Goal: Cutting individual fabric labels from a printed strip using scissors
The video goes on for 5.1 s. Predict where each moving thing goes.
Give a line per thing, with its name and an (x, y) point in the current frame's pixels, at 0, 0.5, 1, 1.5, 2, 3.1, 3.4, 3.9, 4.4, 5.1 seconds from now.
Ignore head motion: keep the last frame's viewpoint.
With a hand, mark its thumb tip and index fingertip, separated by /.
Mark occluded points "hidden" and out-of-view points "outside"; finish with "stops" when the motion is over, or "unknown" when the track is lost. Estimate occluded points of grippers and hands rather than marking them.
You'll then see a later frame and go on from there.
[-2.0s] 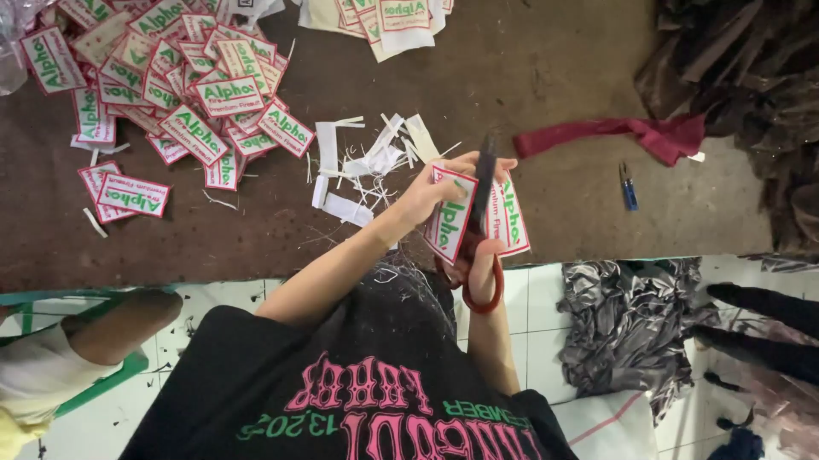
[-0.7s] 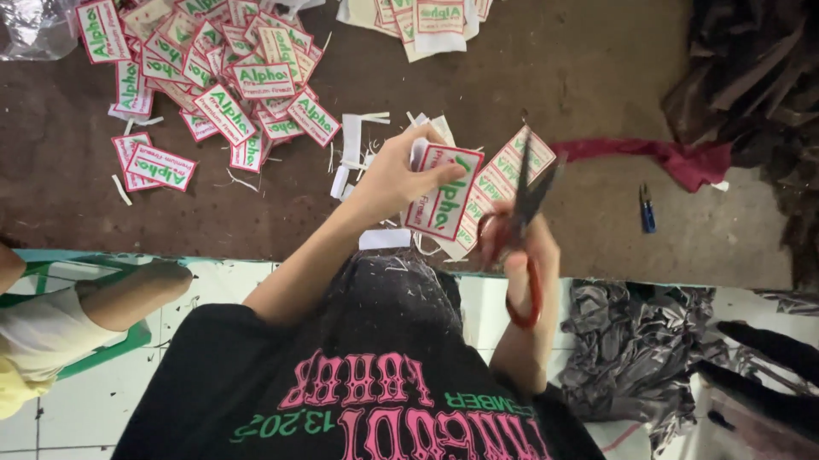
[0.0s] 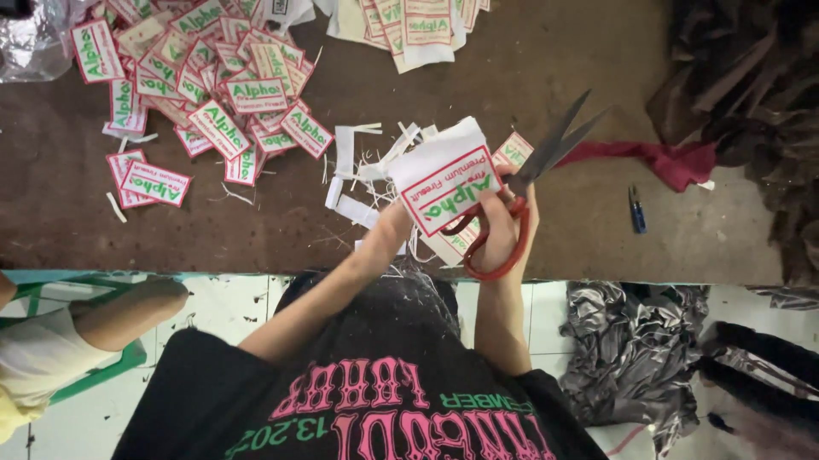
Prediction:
red-handled scissors: (517, 189) (495, 199) (483, 228) (481, 224) (471, 223) (480, 251) (476, 249) (474, 250) (472, 246) (465, 244)
white Alpha fabric label: (448, 185) (449, 196) (417, 172) (425, 181) (411, 177) (429, 165) (426, 168) (430, 171) (427, 174) (425, 188)
left hand: (394, 208)/(439, 188) (469, 269)/(463, 168) (439, 181)/(442, 169) (467, 194)/(468, 169) (446, 181)/(450, 158) (446, 191)/(443, 200) (438, 195)/(441, 199) (443, 203)/(446, 204) (439, 193)/(442, 172) (446, 205)/(443, 181)
right hand: (481, 192)/(495, 173) (460, 207)/(461, 205) (456, 264)/(489, 195) (450, 262)/(471, 208) (444, 229)/(475, 208) (502, 291)/(448, 244) (501, 290)/(448, 254) (497, 293)/(445, 250) (488, 292)/(443, 247) (473, 278)/(444, 263)

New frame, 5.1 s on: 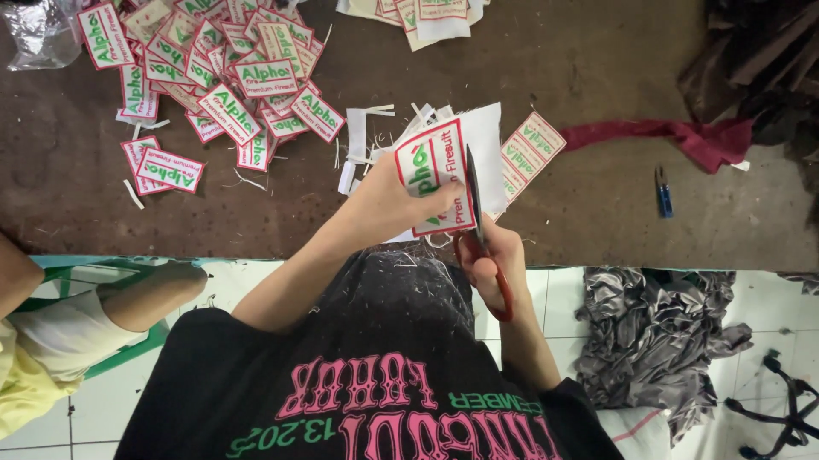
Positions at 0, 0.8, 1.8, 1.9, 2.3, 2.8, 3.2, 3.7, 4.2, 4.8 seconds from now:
red-handled scissors: (479, 235) (471, 232) (471, 233) (471, 232) (470, 230) (464, 222) (462, 221) (467, 227) (477, 226) (469, 219)
white Alpha fabric label: (438, 176) (434, 188) (438, 205) (438, 204) (434, 209) (428, 209) (429, 215) (398, 155) (415, 152) (405, 136)
left hand: (459, 195)/(457, 168) (449, 171)/(452, 166) (457, 176)/(451, 176) (456, 178)/(452, 178) (452, 182)/(448, 181) (444, 183)/(443, 181) (446, 190)/(447, 188) (399, 125)/(401, 123) (412, 151)/(428, 139) (419, 149)/(427, 131)
right hand: (487, 272)/(457, 254) (478, 272)/(456, 259) (476, 261)/(443, 256) (476, 262)/(444, 252) (473, 261)/(442, 251) (471, 252)/(439, 245) (470, 227)/(432, 236) (460, 246)/(448, 221) (448, 259)/(474, 199) (449, 244)/(467, 205)

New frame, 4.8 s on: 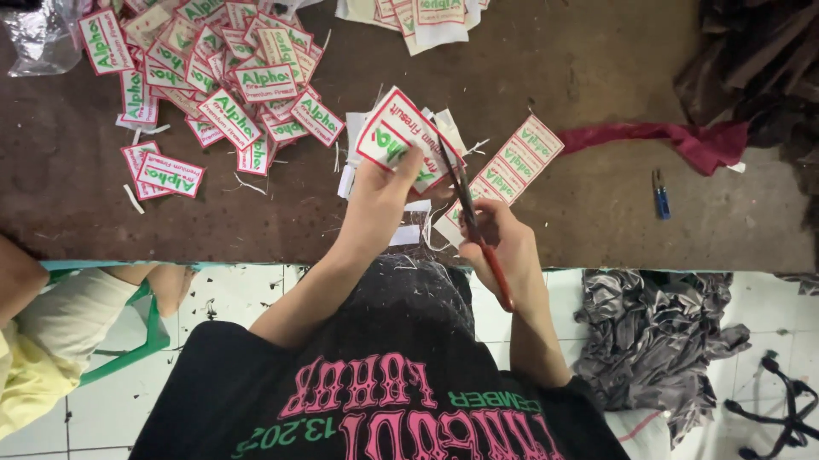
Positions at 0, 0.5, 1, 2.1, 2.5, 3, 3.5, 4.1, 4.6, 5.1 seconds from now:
red-handled scissors: (471, 222) (506, 214) (505, 218) (498, 218) (536, 204) (529, 190) (520, 201) (507, 238) (503, 236) (498, 232)
white Alpha fabric label: (408, 141) (412, 155) (416, 163) (421, 170) (445, 184) (458, 210) (434, 210) (404, 173) (417, 190) (414, 190)
left hand: (423, 153)/(430, 135) (447, 181)/(449, 151) (450, 191)/(454, 165) (460, 206)/(463, 170) (455, 207)/(456, 179) (436, 229)/(462, 204) (468, 219)/(470, 197) (465, 178)/(471, 203) (474, 196)/(473, 206) (480, 198)/(484, 205)
right hand: (452, 247)/(469, 207) (471, 250)/(530, 182) (470, 253)/(519, 187) (458, 258)/(506, 198) (509, 213)/(511, 176) (493, 202)/(492, 170) (486, 209)/(485, 180) (471, 277)/(509, 198) (458, 282)/(505, 201) (464, 281)/(497, 212)

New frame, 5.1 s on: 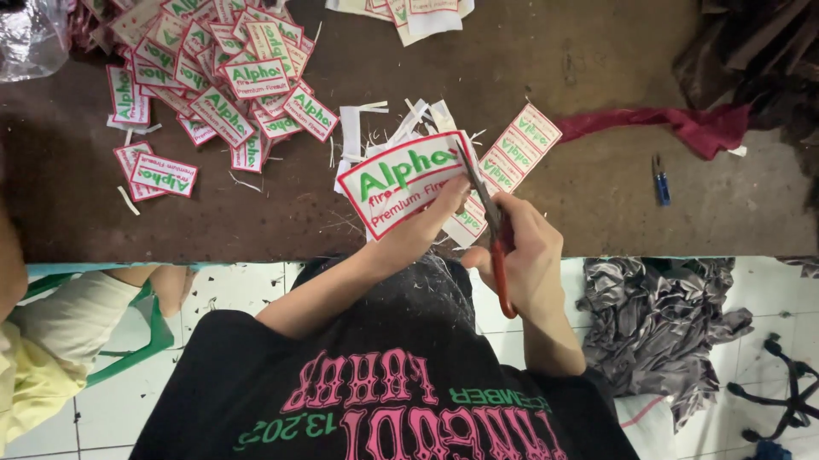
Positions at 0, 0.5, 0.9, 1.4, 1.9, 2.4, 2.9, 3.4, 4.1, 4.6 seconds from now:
red-handled scissors: (494, 222) (484, 212) (481, 210) (481, 212) (488, 205) (471, 205) (464, 218) (517, 214) (506, 238) (494, 240)
white Alpha fabric label: (407, 183) (405, 182) (408, 190) (413, 196) (422, 192) (419, 179) (408, 177) (401, 228) (420, 248) (415, 261)
left hand: (475, 188)/(478, 196) (471, 190)/(474, 197) (471, 199)/(472, 203) (471, 210)/(472, 205) (453, 221)/(455, 207) (423, 192)/(430, 195) (405, 161)/(447, 164) (414, 202)/(442, 186) (433, 216)/(448, 224) (435, 222)/(437, 242)
right hand: (460, 273)/(493, 202) (454, 262)/(481, 195) (447, 268)/(477, 188) (448, 265)/(468, 191) (467, 220)/(474, 188) (445, 214)/(444, 190) (437, 244)/(456, 204) (481, 266)/(532, 167) (481, 295)/(509, 209) (467, 310)/(489, 208)

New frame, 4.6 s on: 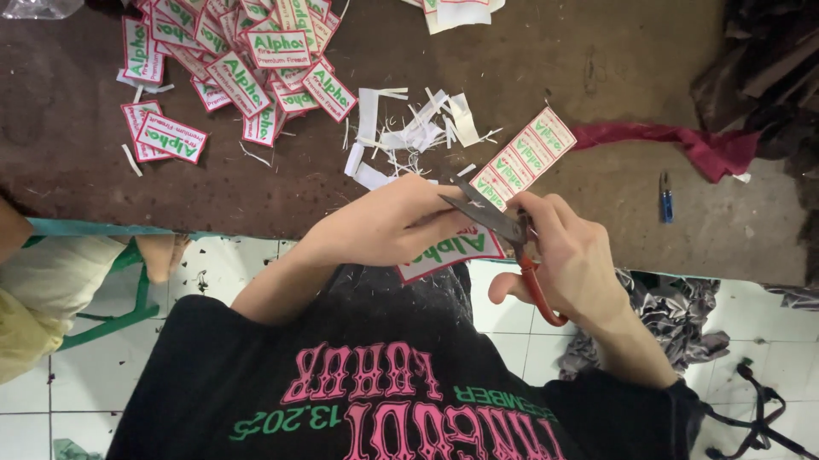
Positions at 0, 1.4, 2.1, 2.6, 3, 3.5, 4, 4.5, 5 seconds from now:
red-handled scissors: (517, 238) (504, 258) (495, 273) (502, 269) (502, 252) (504, 253) (500, 252) (486, 251) (493, 250)
white Alpha fabric label: (450, 249) hidden (262, 60) stops
strip of printed Alpha labels: (514, 169) (514, 169) (538, 150) (547, 148) (575, 118) (547, 155) (527, 155) (512, 135) (516, 133)
cream Alpha fabric label: hidden hidden (480, 220) (486, 213) (457, 183) (453, 188) (448, 188) (439, 182) (439, 178)
right hand: (483, 306)/(514, 206) (493, 259)/(499, 271) (494, 257)/(478, 282) (513, 260)/(482, 264) (527, 266)/(474, 242) (539, 285)/(470, 252) (529, 283)/(468, 262) (506, 275)/(473, 245) (518, 278)/(469, 263)

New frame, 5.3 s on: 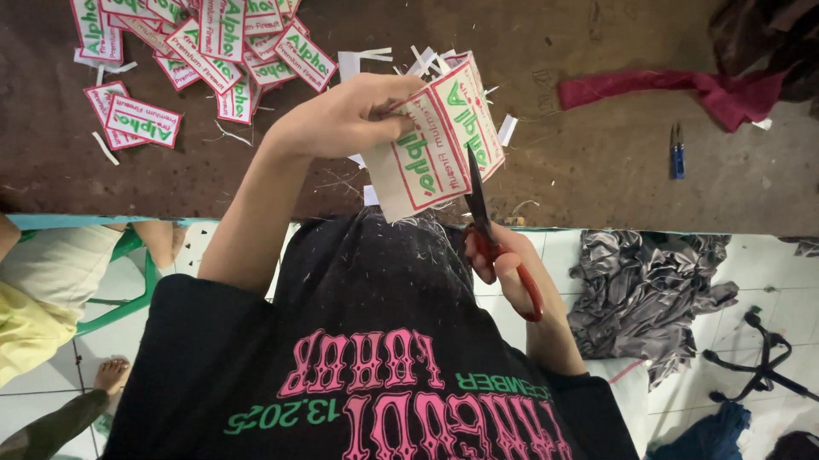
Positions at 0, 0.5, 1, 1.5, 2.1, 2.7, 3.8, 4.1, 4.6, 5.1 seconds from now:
red-handled scissors: (484, 230) (484, 230) (475, 226) (476, 230) (478, 232) (481, 229) (478, 223) (484, 221) (542, 203) (558, 192)
strip of printed Alpha labels: (470, 118) (477, 118) (463, 133) (470, 137) (456, 88) (444, 93) (412, 103) (418, 105) (477, 123) (502, 105)
cream Alpha fabric label: (417, 153) (423, 154) (416, 172) (424, 184) (427, 200) (430, 207) (429, 212) (436, 210) (484, 192) (491, 162)
left hand: (412, 122)/(442, 118) (412, 123)/(437, 119) (409, 142)/(448, 103) (420, 149)/(455, 117) (421, 161)/(480, 98) (429, 175)/(496, 123) (429, 178)/(464, 145) (432, 177)/(465, 153) (482, 168)/(518, 111) (470, 168)/(471, 172)
right hand: (517, 261)/(471, 258) (513, 259)/(477, 263) (499, 258)/(465, 263) (494, 258)/(461, 263) (484, 257)/(466, 265) (498, 265)/(469, 264) (496, 257)/(462, 256) (500, 248)/(469, 262) (516, 210)/(516, 234) (539, 194)/(505, 214)

